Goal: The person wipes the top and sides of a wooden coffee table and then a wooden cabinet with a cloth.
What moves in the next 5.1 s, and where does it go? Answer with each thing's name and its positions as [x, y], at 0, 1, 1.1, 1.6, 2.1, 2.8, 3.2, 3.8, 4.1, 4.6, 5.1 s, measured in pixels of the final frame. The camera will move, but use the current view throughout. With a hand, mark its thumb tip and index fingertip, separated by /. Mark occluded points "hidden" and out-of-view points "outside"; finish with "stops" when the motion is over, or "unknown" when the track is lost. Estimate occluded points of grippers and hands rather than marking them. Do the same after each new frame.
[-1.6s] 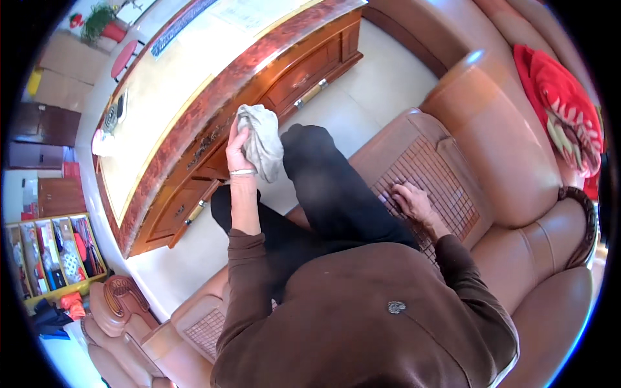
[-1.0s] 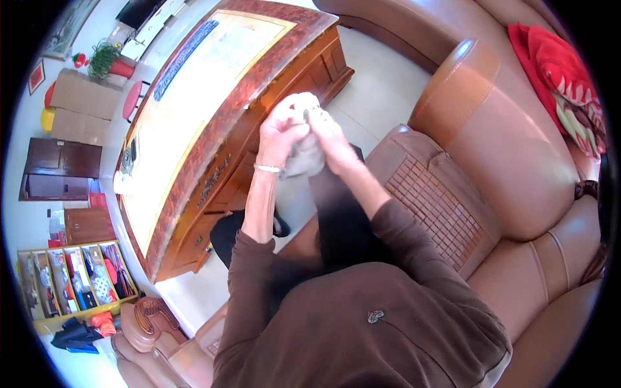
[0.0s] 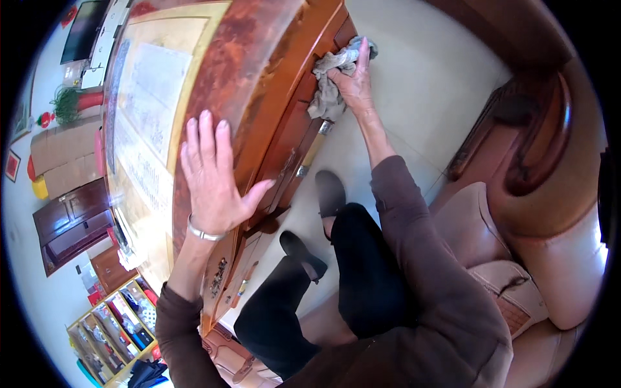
grey cleaning cloth: [335, 76] [323, 64] [331, 71] [324, 80] [338, 87] outside [324, 35] [355, 65] [333, 97] [320, 123] [323, 116]
left hand: [263, 178]/[222, 121] [259, 142]/[222, 66] [251, 144]/[214, 69] [236, 139]/[211, 70] [232, 137]/[207, 72] [211, 143]/[188, 84] unknown
right hand: [325, 70]/[363, 37] [304, 94]/[306, 80] [312, 100]/[311, 85] [307, 106]/[302, 83] [323, 100]/[320, 82] [244, 35]/outside [316, 13]/outside [327, 77]/[347, 66] [299, 122]/[318, 100] [296, 157]/[302, 143] [310, 135]/[327, 109]

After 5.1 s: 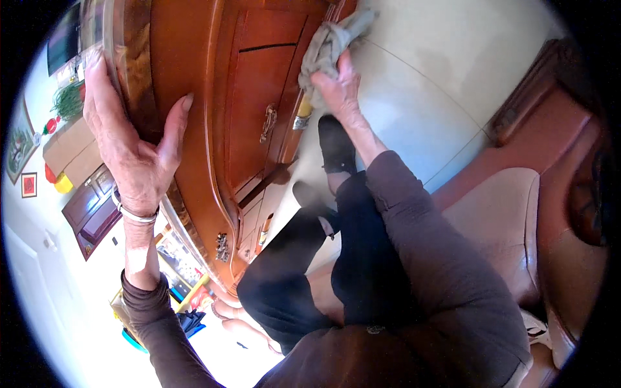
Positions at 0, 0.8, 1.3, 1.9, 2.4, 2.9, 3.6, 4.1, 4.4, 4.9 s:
grey cleaning cloth: [330, 48] [305, 165] [325, 67] [302, 141] [379, 49] [327, 86] outside [346, 41] [276, 5] [292, 24]
left hand: [180, 94]/[105, 49] [188, 78]/[122, 28] [179, 83]/[114, 38] [180, 77]/[114, 29] [184, 83]/[119, 35] [181, 89]/[112, 41] [171, 104]/[100, 67] [181, 103]/[114, 60] [182, 98]/[112, 54] [196, 85]/[121, 33]
right hand: [314, 73]/[334, 39] [303, 165]/[298, 150] [314, 83]/[318, 62] [295, 182]/[295, 164] [395, 45]/[388, 35] [301, 103]/[322, 91] [367, 1]/outside [323, 56]/[335, 52] [282, 44]/[283, 14] [264, 66]/[254, 51]

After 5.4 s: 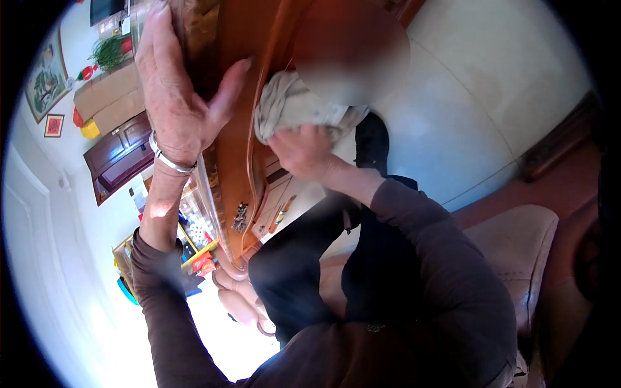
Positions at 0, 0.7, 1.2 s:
grey cleaning cloth: [299, 107] [271, 143] [357, 31]
left hand: [249, 57]/outside [231, 65]/[163, 8] [247, 51]/outside
right hand: [279, 141]/[278, 136] [288, 163]/[283, 161] [339, 44]/[352, 26]

